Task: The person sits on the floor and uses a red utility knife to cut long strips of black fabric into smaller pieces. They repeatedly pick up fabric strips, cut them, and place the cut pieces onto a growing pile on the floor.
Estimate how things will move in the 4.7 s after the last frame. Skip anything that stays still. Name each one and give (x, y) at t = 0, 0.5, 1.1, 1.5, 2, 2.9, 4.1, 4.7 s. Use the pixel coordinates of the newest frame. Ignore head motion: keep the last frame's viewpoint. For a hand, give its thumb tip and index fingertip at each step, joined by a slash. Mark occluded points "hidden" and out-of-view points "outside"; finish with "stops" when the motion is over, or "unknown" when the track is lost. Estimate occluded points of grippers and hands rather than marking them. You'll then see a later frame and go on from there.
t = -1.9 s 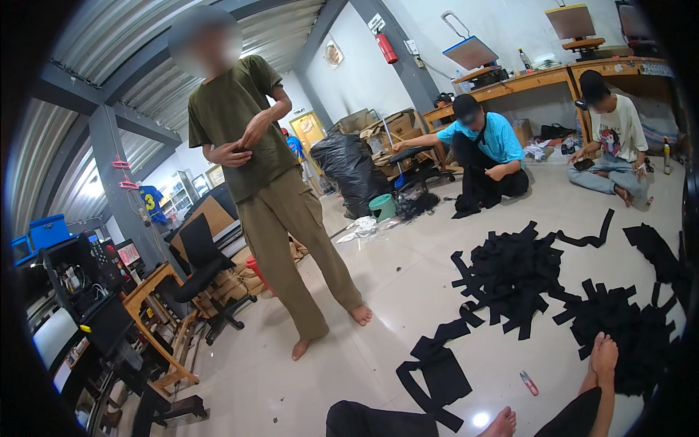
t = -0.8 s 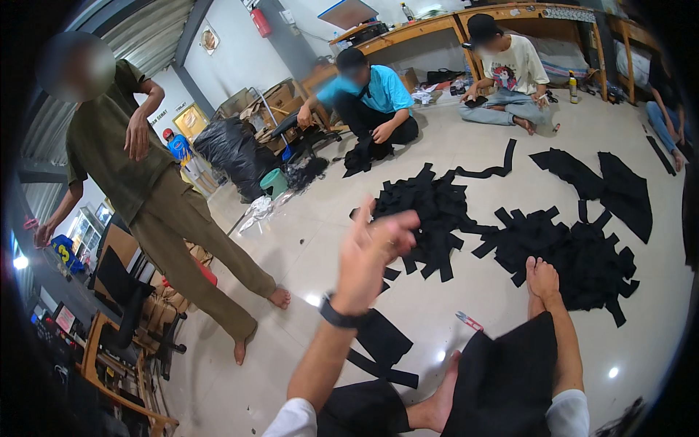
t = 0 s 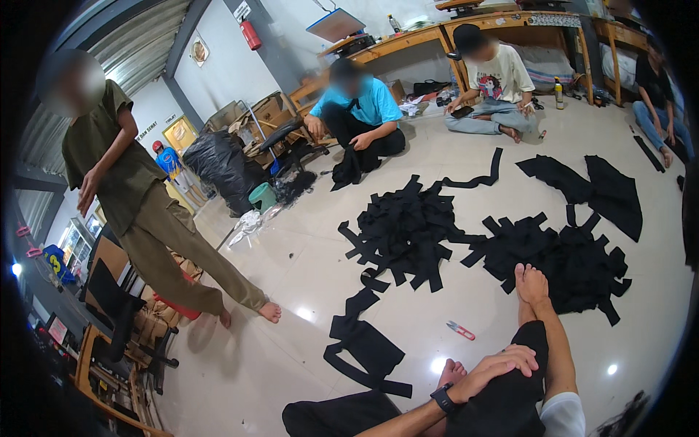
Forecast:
left hand: (512, 364)/(523, 378) (486, 391)/(531, 368) (459, 360)/(483, 353) (452, 352)/(471, 351) (448, 356)/(466, 356) (452, 358)/(467, 361) (371, 362)/(375, 356) (387, 353)/(365, 332)
right hand: (522, 268)/(529, 271) (523, 266)/(529, 270) (520, 265)/(526, 267) (522, 265)/(528, 270) (522, 267)/(530, 266) (525, 271)/(531, 273) (541, 299)/(547, 289) (405, 343)/(415, 336)

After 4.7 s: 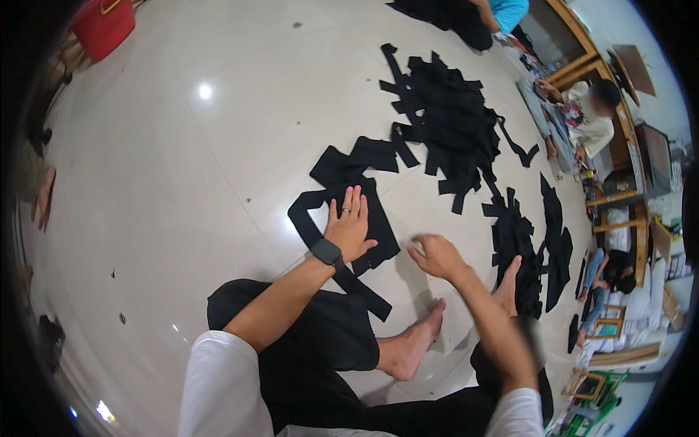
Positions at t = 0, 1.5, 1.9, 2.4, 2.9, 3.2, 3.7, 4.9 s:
left hand: (373, 241)/(361, 197) (328, 181)/(327, 169) (402, 283)/(381, 288) (398, 252)/(390, 254) (398, 260)/(399, 255) (398, 257)/(394, 252) (394, 248)/(390, 251) (390, 234)/(371, 245)
right hand: (410, 250)/(417, 245) (400, 261)/(405, 259) (419, 253)/(418, 261) (420, 246)/(421, 258) (426, 242)/(424, 246) (408, 254)/(409, 256) (407, 255)/(405, 257) (406, 259)/(402, 260)

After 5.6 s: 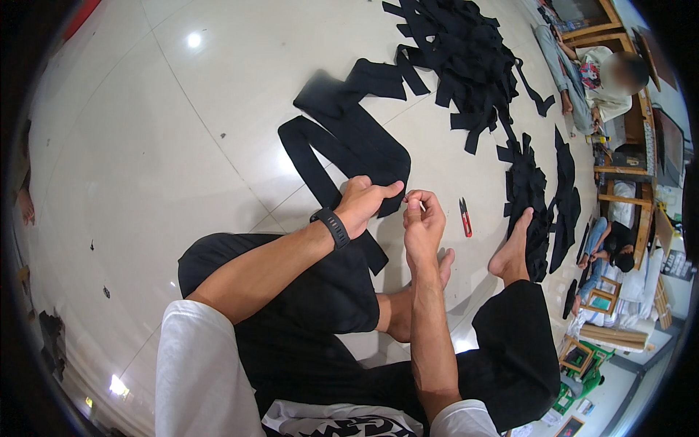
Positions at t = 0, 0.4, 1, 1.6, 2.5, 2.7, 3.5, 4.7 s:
black fabric piece with long strips: (358, 139) (358, 138) (359, 138) (357, 139) (357, 137) (358, 137) (341, 116) (354, 119)
left hand: (398, 183)/(385, 190) (397, 183)/(381, 189) (394, 183)/(379, 192) (389, 180)/(375, 188) (379, 157)/(372, 170) (378, 152)/(366, 169) (353, 124)/(350, 134) (381, 174)/(384, 142)
right hand: (411, 199)/(407, 198) (432, 189)/(428, 190) (411, 199)/(406, 200) (412, 204)/(407, 206) (428, 189)/(424, 190) (418, 193)/(416, 195) (439, 202)/(430, 211) (514, 369)/(519, 367)

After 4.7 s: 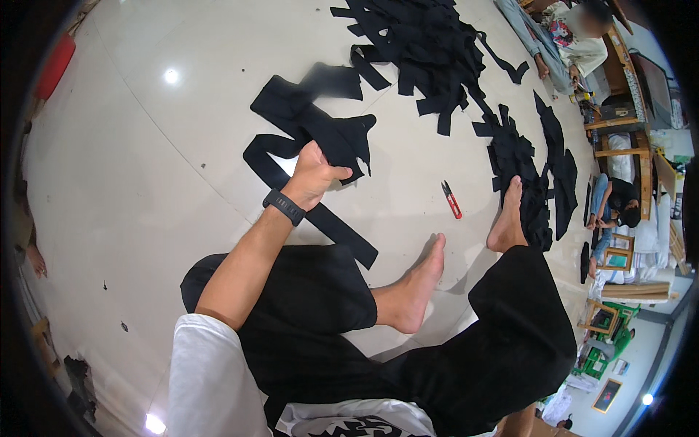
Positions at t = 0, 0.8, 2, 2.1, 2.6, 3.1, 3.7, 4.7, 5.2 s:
black fabric piece with long strips: (317, 126) (317, 131) (330, 134) (328, 134) (321, 134) (319, 135) (314, 132) (322, 147) (316, 155)
left hand: (351, 173)/(350, 141) (366, 177)/(366, 151) (363, 178)/(357, 169) (359, 172)/(353, 168) (347, 155)/(343, 162) (357, 156)/(348, 172) (333, 140)/(335, 146) (297, 118)/(301, 127) (271, 110)/(281, 109)
right hand: (535, 344)/(540, 341) (372, 168)/(376, 170) (371, 172)/(371, 173) (367, 174)/(366, 175) (363, 189)/(359, 188) (374, 179)/(370, 180) (379, 179)/(377, 181) (391, 188)/(389, 188) (398, 197)/(395, 197)

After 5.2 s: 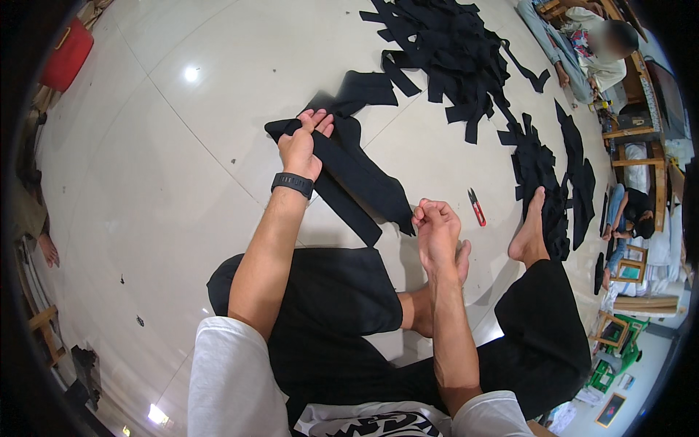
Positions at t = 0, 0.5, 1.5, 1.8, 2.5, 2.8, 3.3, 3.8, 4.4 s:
black fabric piece with long strips: (347, 158) (346, 159) (371, 160) (366, 158) (350, 147) (349, 145) (348, 145) (352, 146) (362, 150)
left hand: (303, 111)/(313, 111) (296, 115)/(304, 115) (376, 196)/(363, 133) (370, 193)/(355, 132) (398, 215)/(405, 178) (399, 217)/(405, 178) unknown
right hand: (428, 203)/(425, 203) (423, 207)/(420, 207) (409, 197)/(410, 199) (410, 195)/(408, 199) (419, 193)/(415, 195) (414, 196)/(412, 199) (417, 198)/(416, 203) (421, 204)/(420, 208) (423, 183)/(419, 187)

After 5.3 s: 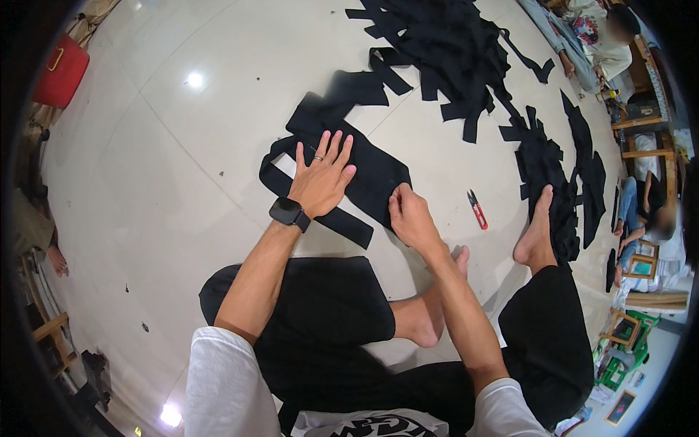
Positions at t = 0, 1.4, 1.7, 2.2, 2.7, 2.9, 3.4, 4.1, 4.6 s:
black fabric piece with long strips: (362, 158) (365, 147) (346, 145) (339, 141) (342, 143) (342, 140) (349, 144) (335, 141) (332, 152)
left hand: (352, 169)/(348, 140) (365, 180)/(357, 148) (396, 215)/(400, 188) (379, 183)/(372, 155) (361, 179)/(353, 153) (362, 179)/(353, 153) (351, 171)/(341, 147) (354, 166)/(341, 144) (362, 184)/(345, 161)
right hand: (395, 197)/(398, 197) (415, 184)/(408, 187) (416, 185)/(413, 190) (415, 187)/(417, 191) (397, 198)/(400, 193) (395, 202)/(399, 195) (393, 202)/(396, 196) (394, 198)/(393, 191) (394, 204)/(394, 193)

